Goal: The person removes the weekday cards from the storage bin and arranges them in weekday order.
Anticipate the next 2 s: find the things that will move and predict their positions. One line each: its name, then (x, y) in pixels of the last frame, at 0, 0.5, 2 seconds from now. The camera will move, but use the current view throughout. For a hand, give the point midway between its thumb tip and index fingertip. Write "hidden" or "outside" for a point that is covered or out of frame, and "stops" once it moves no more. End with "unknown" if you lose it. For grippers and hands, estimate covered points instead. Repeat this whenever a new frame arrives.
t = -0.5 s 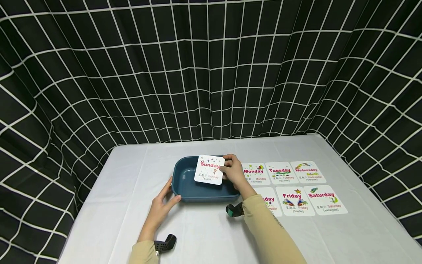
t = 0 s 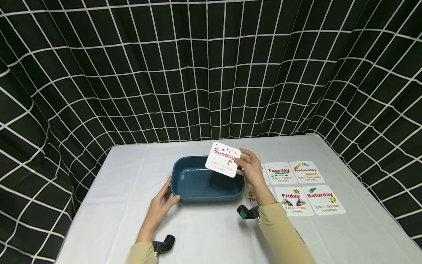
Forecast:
white Sunday card: (223, 159) (245, 173) hidden
right hand: (242, 155) (264, 167) unknown

